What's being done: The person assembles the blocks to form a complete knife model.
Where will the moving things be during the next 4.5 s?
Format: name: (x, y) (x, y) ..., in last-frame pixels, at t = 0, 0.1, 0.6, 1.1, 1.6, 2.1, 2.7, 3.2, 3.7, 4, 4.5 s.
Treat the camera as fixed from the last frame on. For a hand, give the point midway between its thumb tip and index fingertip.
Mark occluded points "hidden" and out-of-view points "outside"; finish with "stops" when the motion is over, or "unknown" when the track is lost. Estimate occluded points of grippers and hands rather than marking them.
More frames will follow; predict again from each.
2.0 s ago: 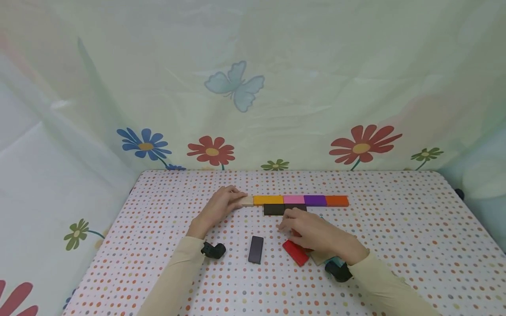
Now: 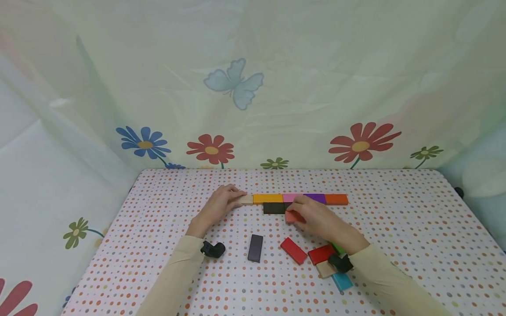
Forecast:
dark brown rectangular block: (255, 248) (255, 248) (255, 248) (255, 248) (254, 253) (260, 252) (270, 218) (269, 213) (269, 217) stops
right hand: (302, 219) (302, 219) (303, 221) (290, 229) (264, 257) (269, 256) (275, 221) (276, 215) (276, 218) stops

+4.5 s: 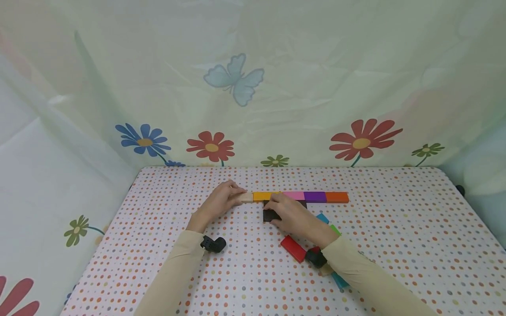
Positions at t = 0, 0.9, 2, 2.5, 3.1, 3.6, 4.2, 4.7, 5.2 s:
red rectangular block: (323, 251) (323, 251) (323, 255) (326, 251) (302, 216) (298, 222) (298, 227) stops
right hand: (279, 217) (315, 213) (324, 260) (326, 255) (306, 220) (302, 223) (304, 229) stops

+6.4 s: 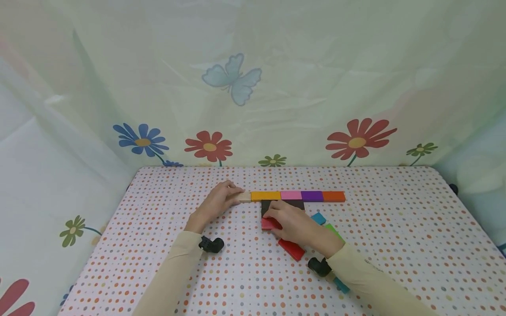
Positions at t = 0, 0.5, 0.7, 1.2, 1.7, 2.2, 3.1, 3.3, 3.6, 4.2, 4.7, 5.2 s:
red rectangular block: (292, 248) (292, 248) (292, 248) (292, 248) (292, 248) (291, 247) (292, 245) (295, 243) (301, 228) (294, 219) (294, 225) (294, 225)
left hand: (253, 197) (253, 197) (253, 197) (253, 197) (257, 194) (289, 213) stops
right hand: (280, 226) (279, 230) (279, 229) (278, 227) (295, 225) (299, 244) (299, 247) (304, 246) (309, 231) (301, 221) (303, 225) (302, 227)

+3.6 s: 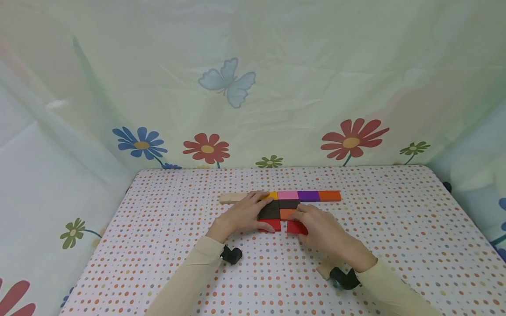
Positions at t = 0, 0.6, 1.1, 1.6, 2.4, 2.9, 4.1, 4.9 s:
red rectangular block: (297, 227) (290, 219) (290, 224) stops
blue square block: hidden hidden hidden hidden hidden hidden (314, 218) (361, 224)
right hand: (305, 229) (298, 221) (299, 225) (298, 226) (299, 226) (308, 213) (318, 222) (364, 227)

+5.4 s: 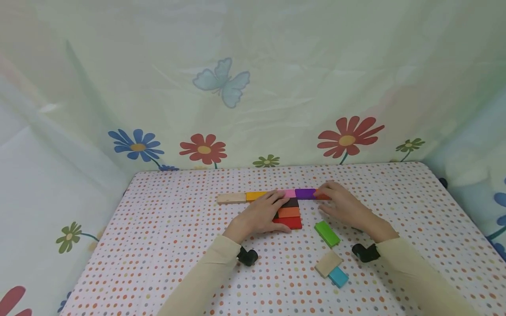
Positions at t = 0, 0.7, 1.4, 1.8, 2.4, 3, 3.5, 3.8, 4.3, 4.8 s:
green rectangular block: (327, 233) (327, 233) (327, 233) (326, 234) (325, 231) (319, 211) (309, 200) stops
right hand: (328, 203) (313, 194) (317, 197) (329, 230) (331, 231) (327, 212) (317, 201) (315, 203) stops

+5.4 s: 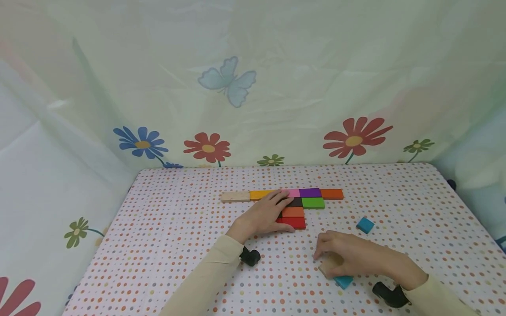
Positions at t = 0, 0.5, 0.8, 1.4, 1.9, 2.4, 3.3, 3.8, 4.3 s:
natural wood rectangular block: (332, 264) (328, 263) (325, 257) (323, 220) (314, 211) stops
right hand: (330, 272) (331, 270) (331, 262) (329, 223) (322, 212) (322, 214) (320, 215) (321, 215) (342, 209)

